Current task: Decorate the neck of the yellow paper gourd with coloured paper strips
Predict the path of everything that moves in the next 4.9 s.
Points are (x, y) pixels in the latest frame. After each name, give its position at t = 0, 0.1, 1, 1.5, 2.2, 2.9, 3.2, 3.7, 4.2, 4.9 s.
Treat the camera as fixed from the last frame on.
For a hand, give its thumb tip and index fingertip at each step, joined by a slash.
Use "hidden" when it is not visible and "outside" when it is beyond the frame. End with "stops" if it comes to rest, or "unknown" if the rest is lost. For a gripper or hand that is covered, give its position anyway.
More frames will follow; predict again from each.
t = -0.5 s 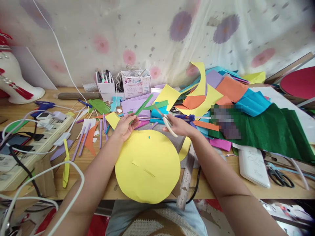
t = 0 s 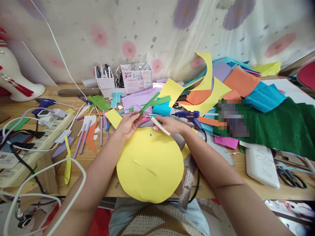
white-handled scissors: (154, 121) (154, 121) (152, 123) (152, 122) (152, 122) (155, 113) (160, 110) (159, 111) (157, 112) (160, 110)
thin green paper strip: (147, 106) (147, 106) (147, 108) (146, 107) (146, 107) (143, 121) (145, 119) (145, 119) (146, 118) (149, 120)
left hand: (139, 114)/(139, 113) (140, 115)/(139, 113) (141, 115)/(138, 115) (140, 115)/(137, 115) (139, 115)/(138, 116) (150, 126)/(146, 118) (150, 122)/(145, 117) (148, 119)/(146, 118) (148, 120)/(149, 115) (148, 126)/(148, 113)
right hand: (150, 128)/(155, 127) (150, 129)/(153, 127) (148, 132)/(152, 129) (148, 130)/(151, 127) (148, 128)/(154, 128) (149, 128)/(155, 122) (150, 122)/(156, 118) (149, 122)/(155, 119) (148, 125)/(154, 119) (148, 122)/(154, 116)

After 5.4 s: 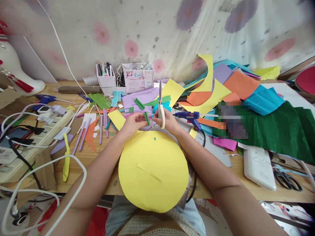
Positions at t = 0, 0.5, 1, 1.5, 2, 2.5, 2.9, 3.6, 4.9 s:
white-handled scissors: (161, 108) (159, 122) stops
thin green paper strip: (147, 118) (130, 107) (137, 110) (137, 109) (140, 111) stops
left hand: (150, 122)/(147, 117) (134, 110)/(129, 108) (142, 112)/(136, 111) (141, 112)/(137, 111) (143, 114)/(140, 113) (143, 115)/(139, 114) (143, 116)/(138, 114) (144, 116)/(139, 115) (147, 115)/(143, 114)
right hand: (149, 119)/(157, 116) (158, 132)/(161, 130) (156, 130)/(160, 131) (156, 129)/(158, 130) (156, 128)/(160, 130) (157, 129)/(162, 131) (158, 129)/(164, 131) (157, 130)/(163, 130) (161, 127)/(166, 126)

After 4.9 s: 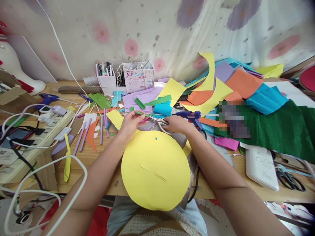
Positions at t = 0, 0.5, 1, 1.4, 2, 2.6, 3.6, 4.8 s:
thin green paper strip: (141, 113) (146, 118) (150, 120) (150, 120) (149, 120) (147, 120) (148, 123) (148, 121)
left hand: (147, 115)/(144, 114) (151, 119)/(147, 118) (151, 118)/(149, 120) (151, 118)/(149, 121) (150, 118)/(149, 118) (144, 109)/(147, 118) (149, 116)/(147, 119) (117, 111)/(111, 104)
right hand: (162, 127)/(166, 125) (149, 120)/(150, 121) (150, 121)/(153, 123) (150, 122)/(152, 123) (149, 120)/(151, 125) (149, 125)/(151, 126) (149, 127)/(149, 128) (151, 126)/(150, 123)

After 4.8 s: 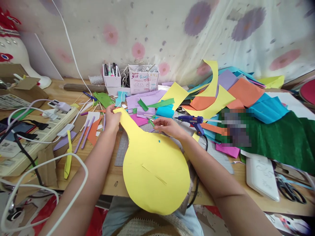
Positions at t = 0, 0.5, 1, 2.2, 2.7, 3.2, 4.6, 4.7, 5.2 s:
yellow paper gourd: (155, 167) (158, 173) stops
white-handled scissors: hidden (165, 130) (165, 130) (165, 130) (165, 130) (167, 127) (158, 125) stops
thin green paper strip: (152, 123) (143, 117) (139, 119) (141, 118) (142, 111) (148, 117) (145, 115) stops
left hand: (121, 112)/(115, 104) (131, 108)/(132, 104) (134, 110)/(132, 107) (138, 111)/(133, 106) (145, 112)/(146, 112) (148, 118)/(149, 121) (147, 117)/(148, 118) stops
right hand: (154, 128)/(153, 125) (147, 119)/(146, 119) (144, 119)/(142, 119) (147, 118)/(147, 118) (145, 114)/(147, 116) (173, 132)/(173, 127) (158, 134)/(163, 128) stops

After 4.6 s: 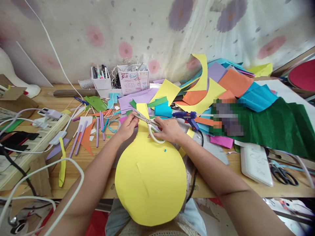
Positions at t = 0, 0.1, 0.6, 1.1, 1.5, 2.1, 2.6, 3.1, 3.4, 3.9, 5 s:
white-handled scissors: (150, 124) (150, 124) (150, 124) (152, 121) (154, 121) (161, 116) (153, 122) (152, 124) (151, 124) (152, 125) (163, 121)
left hand: (138, 117)/(140, 117) (139, 117)/(140, 117) (138, 117)/(141, 115) (139, 116)/(141, 120) (139, 115)/(141, 120) (127, 106)/(127, 109) (136, 117)/(138, 113) (143, 122)/(142, 119) (140, 120)/(141, 120) (139, 120)/(140, 121) (137, 114)/(137, 120)
right hand: (151, 132)/(156, 126) (151, 133)/(157, 126) (150, 132)/(155, 127) (151, 127)/(157, 125) (154, 128)/(159, 123) (162, 120)/(168, 122) (152, 134)/(156, 123) (152, 134)/(156, 125) (152, 134)/(157, 126) (152, 133)/(158, 127) (164, 126)/(170, 125)

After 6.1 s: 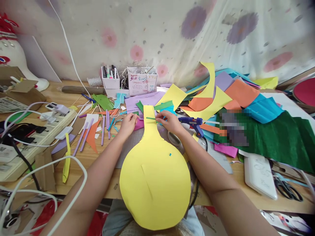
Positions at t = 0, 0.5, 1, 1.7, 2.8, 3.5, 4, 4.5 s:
yellow paper gourd: (155, 178) (155, 178) (155, 178) (155, 178) (153, 178) (141, 167) (144, 167) (144, 167)
white-handled scissors: (173, 138) (173, 138) (173, 138) (173, 138) (173, 138) (173, 138) (170, 130) (176, 125)
thin green paper strip: (151, 119) (150, 119) (151, 119) (149, 117) (149, 114) (146, 124) (149, 120) (148, 120)
left hand: (139, 114)/(139, 118) (147, 117)/(146, 119) (146, 117)/(145, 118) (144, 113)/(145, 116) (150, 121)/(146, 116) (139, 118)/(139, 111) (148, 125)/(148, 122) (148, 124)/(148, 122)
right hand: (156, 118)/(156, 119) (154, 119)/(154, 120) (155, 118)/(158, 117) (153, 117)/(157, 117) (154, 115)/(155, 116) (149, 124)/(151, 123) (173, 136)/(176, 132) (175, 135)/(177, 129)

